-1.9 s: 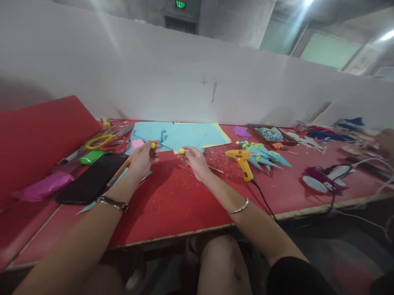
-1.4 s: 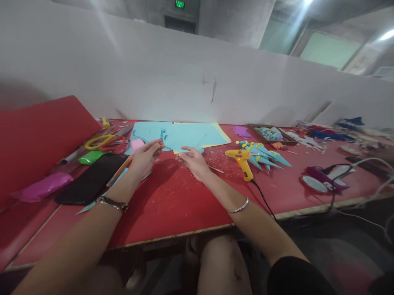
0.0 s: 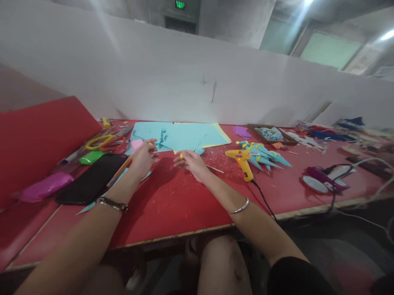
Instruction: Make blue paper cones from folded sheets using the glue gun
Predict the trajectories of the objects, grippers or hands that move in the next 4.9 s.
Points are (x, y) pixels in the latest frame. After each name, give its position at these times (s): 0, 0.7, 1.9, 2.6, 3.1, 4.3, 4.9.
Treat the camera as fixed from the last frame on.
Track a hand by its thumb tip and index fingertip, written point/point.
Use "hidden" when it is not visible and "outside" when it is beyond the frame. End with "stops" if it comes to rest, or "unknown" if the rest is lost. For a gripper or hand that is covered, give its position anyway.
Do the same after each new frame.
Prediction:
blue paper cone: (199, 152) (191, 159) (168, 154) (176, 155) stops
yellow clay ball: (182, 156) (195, 148) (174, 155) (191, 145) (189, 146) (187, 146) (185, 145)
small yellow clay lump: (160, 151) (169, 158) hidden hidden hidden hidden hidden
left hand: (156, 147)/(157, 142) (162, 160)/(171, 159) (169, 153)/(169, 154) (180, 162)/(170, 167) (180, 162)/(167, 170) (181, 162)/(170, 169) (181, 160)/(171, 168)
right hand: (181, 153)/(177, 155) (197, 157)/(189, 154) (172, 161)/(162, 159) (192, 142)/(190, 141) (190, 143)/(184, 145) (190, 143)/(184, 139) (185, 145)/(181, 140)

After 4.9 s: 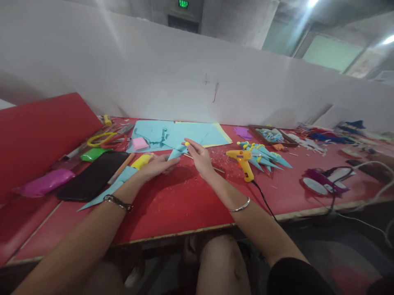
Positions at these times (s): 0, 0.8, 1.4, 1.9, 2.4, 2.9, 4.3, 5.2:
blue paper cone: (177, 152) (177, 152) (176, 153) (176, 153) (176, 152) (176, 153) (171, 162) (174, 160)
yellow clay ball: (187, 144) (187, 143) (186, 144) (186, 147) (186, 144) (185, 145) (165, 162) (166, 162)
left hand: (183, 159)/(172, 166) (180, 160)/(174, 162) (178, 159)/(176, 161) (176, 160)/(174, 160) (178, 158)/(175, 160) (178, 159)/(176, 158) (174, 163)/(177, 163) (173, 160)/(177, 159)
right hand: (187, 144)/(183, 139) (191, 141)/(183, 136) (189, 142)/(184, 135) (187, 144)/(182, 142) (190, 143)/(183, 141) (187, 145)/(182, 141) (165, 171)/(160, 151) (170, 165)/(168, 157)

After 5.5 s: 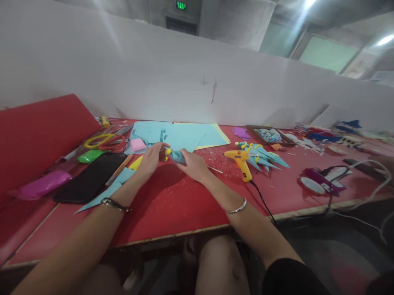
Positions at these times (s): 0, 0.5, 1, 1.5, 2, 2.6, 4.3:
blue paper cone: (177, 157) (178, 162) (178, 162) (177, 160) (178, 161) (177, 156) (176, 167)
left hand: (162, 145)/(170, 148) (170, 152)/(172, 158) (173, 154)/(175, 160) (169, 149)/(170, 155) (170, 151)/(169, 162) (168, 148)/(169, 149) (165, 148)/(171, 149)
right hand: (175, 162)/(179, 155) (173, 166)/(176, 159) (172, 166)/(175, 159) (173, 165)/(176, 158) (178, 165)/(177, 159) (177, 164)/(178, 155) (175, 155)/(181, 168)

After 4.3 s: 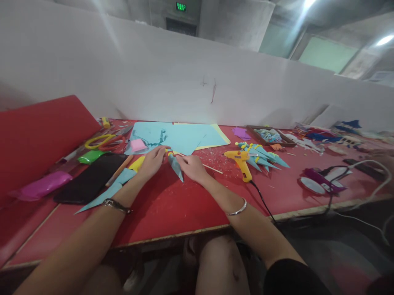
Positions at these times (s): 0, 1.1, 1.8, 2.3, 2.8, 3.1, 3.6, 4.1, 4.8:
blue paper cone: (176, 167) (178, 169) (178, 169) (178, 169) (178, 169) (178, 169) (175, 163) (175, 147) (180, 148)
yellow clay ball: (170, 153) hidden hidden hidden (169, 154) (169, 154) (173, 152) (178, 135) (184, 136)
left hand: (165, 149)/(171, 149) (177, 155)/(182, 147) (178, 152)/(178, 161) (175, 149)/(170, 158) (156, 143)/(155, 146) (164, 150)/(167, 150) (181, 164)/(169, 168) (176, 150)/(172, 162) (184, 159)/(180, 163)
right hand: (175, 156)/(181, 169) (172, 165)/(170, 164) (176, 156)/(173, 155) (176, 152)/(175, 156) (186, 147)/(182, 149) (182, 150)/(183, 153) (185, 149)/(181, 150) (186, 146)/(186, 147) (188, 145)/(187, 145)

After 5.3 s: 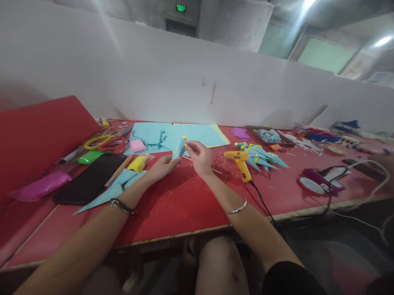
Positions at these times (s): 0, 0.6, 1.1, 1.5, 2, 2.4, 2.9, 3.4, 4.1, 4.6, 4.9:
blue paper cone: (179, 149) (177, 149) (176, 151) (175, 152) (166, 147) (166, 145) (165, 143) (166, 143) (149, 137) (169, 144) (168, 144)
yellow clay ball: (184, 137) (183, 135) (186, 138) (184, 139) (163, 130) (163, 129) (162, 128) (170, 128) (144, 122) (173, 129) (171, 130)
small yellow clay lump: (171, 161) (169, 162) (166, 161) (164, 162) (169, 159) (173, 156) (178, 152) (173, 153) (162, 146) (175, 157) (175, 158)
left hand: (184, 159)/(175, 165) (184, 160)/(179, 164) (179, 160)/(173, 164) (178, 162)/(172, 166) (177, 154)/(174, 163) unknown
right hand: (187, 146)/(185, 144) (185, 148)/(183, 146) (182, 151)/(183, 152) (181, 151)/(181, 153) (178, 155)/(176, 151) (172, 162)/(172, 160) (179, 155)/(174, 151) (177, 156)/(172, 155) (186, 147)/(184, 147) stops

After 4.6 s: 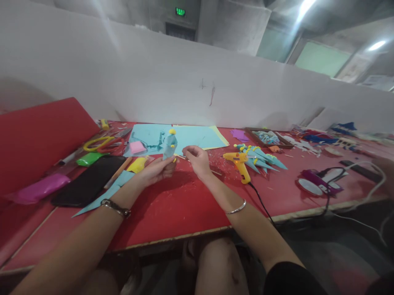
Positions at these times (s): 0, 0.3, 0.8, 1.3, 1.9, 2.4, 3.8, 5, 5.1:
small yellow clay lump: (175, 159) (174, 159) (174, 158) (174, 158) (174, 159) (175, 159) (175, 161) (178, 167) (178, 167)

